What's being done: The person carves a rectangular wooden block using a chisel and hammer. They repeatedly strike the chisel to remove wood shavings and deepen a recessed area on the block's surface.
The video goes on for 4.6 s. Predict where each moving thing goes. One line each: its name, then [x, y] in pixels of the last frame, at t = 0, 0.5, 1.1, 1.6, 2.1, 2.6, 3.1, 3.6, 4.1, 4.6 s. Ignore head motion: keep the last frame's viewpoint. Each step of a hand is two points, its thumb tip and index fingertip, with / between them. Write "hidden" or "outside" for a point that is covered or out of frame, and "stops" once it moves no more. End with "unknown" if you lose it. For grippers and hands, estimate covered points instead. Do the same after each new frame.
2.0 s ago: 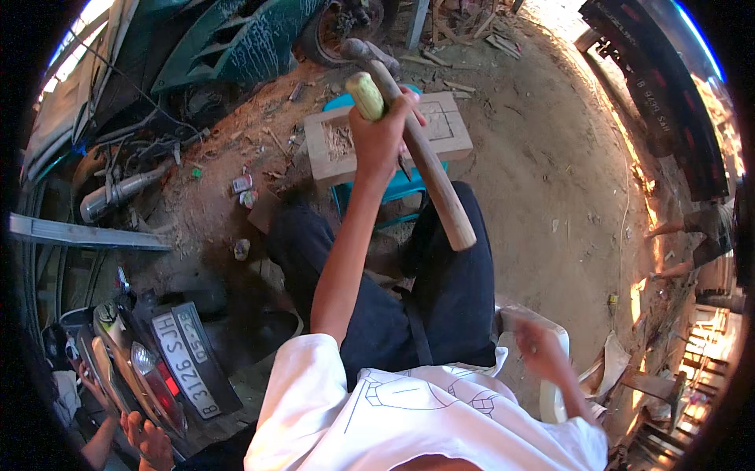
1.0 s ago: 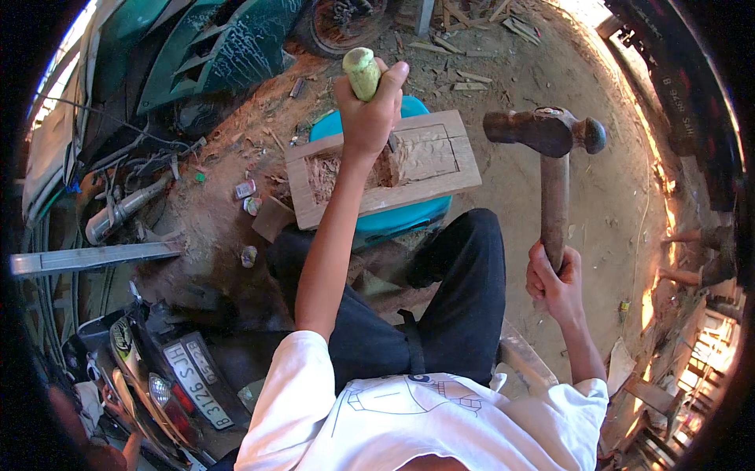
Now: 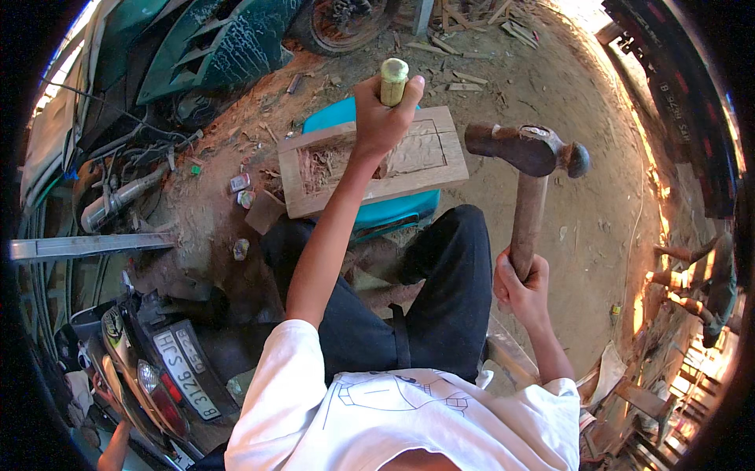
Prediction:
ball-peen hammer with wooden handle: [531, 194] [526, 195] [530, 187] [557, 211] [570, 184] [567, 191] [686, 238] [644, 227] [640, 211] [627, 201]
chisel with yellow-green handle: [389, 108] [396, 110] [388, 106] [410, 106] [372, 101] [409, 113] [430, 120] stops
left hand: [420, 78]/[410, 101] [427, 79]/[418, 100] [419, 74]/[412, 97] [443, 83]/[430, 100] [400, 71]/[394, 91] [439, 94]/[433, 95] [465, 114]/[450, 111] [464, 116]/[451, 109] [468, 117]/[451, 113] [465, 118]/[447, 116]
right hand: [496, 258]/[500, 273] [493, 255]/[497, 272] [499, 249]/[499, 269] [501, 251]/[502, 257] [518, 237]/[518, 251] [513, 246]/[513, 257] [615, 245]/[596, 255] [567, 258]/[567, 271] [560, 249]/[556, 246] [553, 243]/[548, 251]

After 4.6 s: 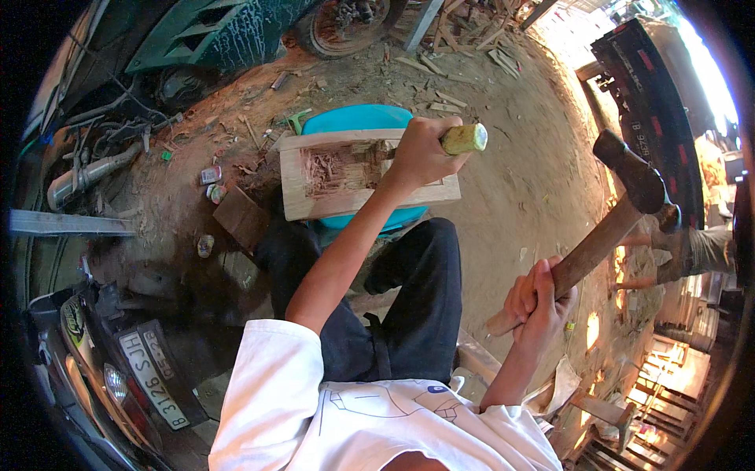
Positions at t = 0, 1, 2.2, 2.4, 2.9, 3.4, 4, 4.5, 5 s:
ball-peen hammer with wooden handle: [608, 233] [554, 210] [612, 263] [550, 199] [625, 239] [547, 196] [627, 248] [548, 199] [592, 213]
right hand: [545, 262]/[541, 269] [504, 254]/[505, 258] [517, 259]/[520, 271] [496, 257]/[504, 275] [531, 242]/[531, 258] [498, 235]/[504, 248] [551, 250]/[544, 253] [507, 239]/[514, 244] [527, 240]/[536, 245]

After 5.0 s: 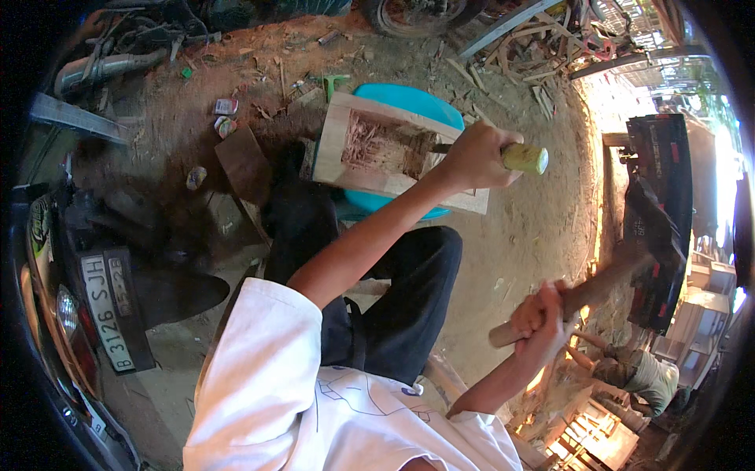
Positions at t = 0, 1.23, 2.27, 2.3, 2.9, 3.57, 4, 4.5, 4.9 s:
ball-peen hammer with wooden handle: [608, 279] [564, 229] [605, 295] [608, 301] [613, 300] [570, 254] [604, 281] [573, 245] [602, 289]
right hand: [546, 282]/[551, 289] [519, 263]/[524, 282] [522, 278]/[517, 293] [523, 278]/[518, 292] [542, 278]/[542, 295] [528, 274]/[533, 285] [542, 287]/[546, 301] [519, 268]/[524, 286] [533, 281]/[536, 296]

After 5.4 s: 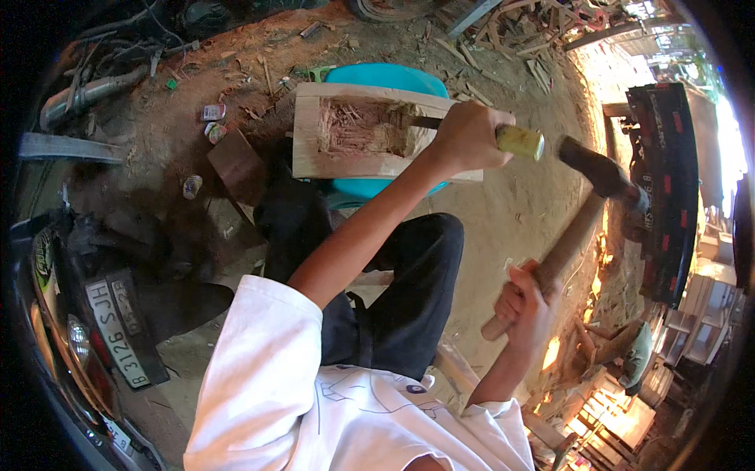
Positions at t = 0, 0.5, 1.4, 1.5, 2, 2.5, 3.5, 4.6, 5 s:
ball-peen hammer with wooden handle: [578, 232] [580, 267] [600, 290] [527, 209] [607, 302] [514, 207] [593, 252] [511, 170] [485, 181]
chisel with yellow-green handle: [484, 134] [486, 135] [485, 136] [464, 130] [474, 130] [460, 132] [472, 127] [260, 89] [267, 104]
left hand: [509, 154]/[501, 142] [512, 150]/[509, 141] [511, 149]/[505, 139] [507, 146]/[501, 135] [504, 143]/[497, 135] [501, 146]/[491, 140] [501, 141]/[492, 132] [295, 70]/[277, 81] [287, 89]/[293, 101]
right hand: [521, 272]/[530, 289] [518, 265]/[527, 282] [517, 264]/[519, 277] [484, 265]/[490, 274] [535, 286]/[534, 306] [482, 255]/[489, 273] [522, 273]/[521, 289] [488, 174]/[475, 164] [478, 173]/[457, 162]

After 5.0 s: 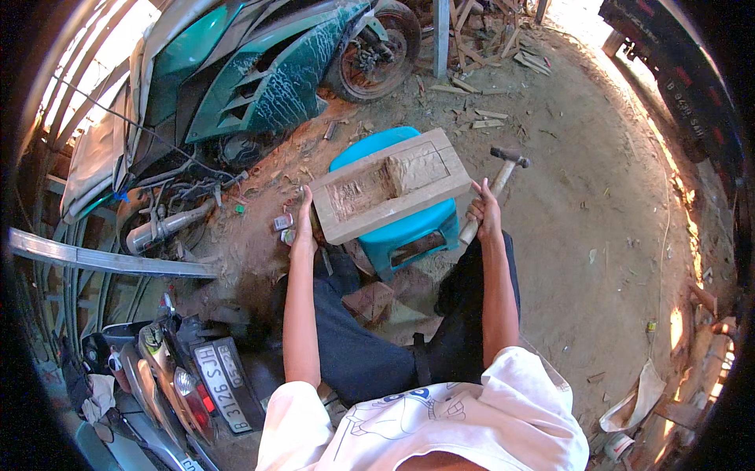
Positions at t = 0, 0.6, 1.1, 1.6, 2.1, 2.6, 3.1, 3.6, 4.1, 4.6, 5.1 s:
ball-peen hammer with wooden handle: [499, 184] [478, 186] [505, 207] [518, 219] [504, 221] [489, 215] [516, 209] [536, 244] [547, 279] [563, 286] [574, 297]
chisel with yellow-green handle: [303, 203] hidden hidden hidden hidden [308, 251] [316, 256] [312, 243] [366, 236] [400, 231] [467, 214]
rectangular wooden block with carved recess: [390, 186] [398, 190] [424, 217] [434, 218] [425, 236] [408, 236] [414, 242] [423, 252] stops
turquoise plastic stool: [396, 212] [402, 216] [426, 242] [437, 246] [428, 259] [419, 257] stops
left hand: [308, 188]/[323, 194] [318, 185]/[346, 186] [336, 201]/[367, 199] [346, 199]/[376, 196] [342, 235]/[373, 229] [317, 232]/[328, 235] [345, 246]/[332, 233] [337, 221]/[327, 237] [394, 231]/[371, 215] [435, 205]/[423, 223] [507, 200]/[487, 213]
right hand: [487, 180]/[470, 181] [469, 191]/[468, 202] [495, 217]/[489, 225] [501, 228]/[500, 232] [491, 225]/[487, 234] [478, 225]/[474, 233] [499, 222]/[504, 225] [517, 259]/[517, 271] [521, 305]/[515, 319] [543, 314]/[529, 329] [557, 321]/[545, 340]

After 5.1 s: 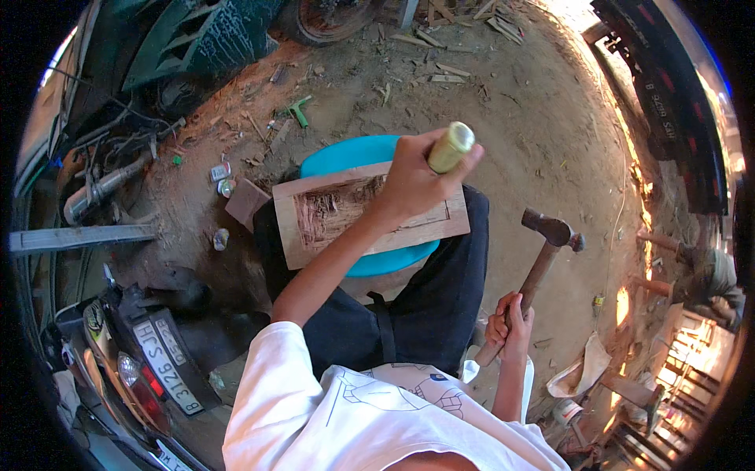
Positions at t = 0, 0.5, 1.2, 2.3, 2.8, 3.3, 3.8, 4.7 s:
ball-peen hammer with wooden handle: [538, 271] [552, 278] [555, 284] [573, 297] [576, 297] [578, 284] [599, 301] [607, 297]
chisel with yellow-green handle: [432, 168] [472, 222] [465, 212] [448, 191] [454, 187] [443, 190] [445, 185] [442, 175]
left hand: [482, 157]/[456, 170] [502, 236]/[488, 219] [496, 229]/[482, 209] [482, 213]/[464, 192] [489, 204]/[475, 185] [476, 200]/[465, 187] [477, 192]/[463, 182] [484, 180]/[464, 172]
right hand: [519, 294]/[505, 313] [536, 299]/[517, 317] [531, 313]/[518, 329] [537, 335]/[526, 346] [531, 333]/[528, 341] [520, 314]/[523, 323] [524, 312]/[525, 322] [531, 294]/[526, 308]

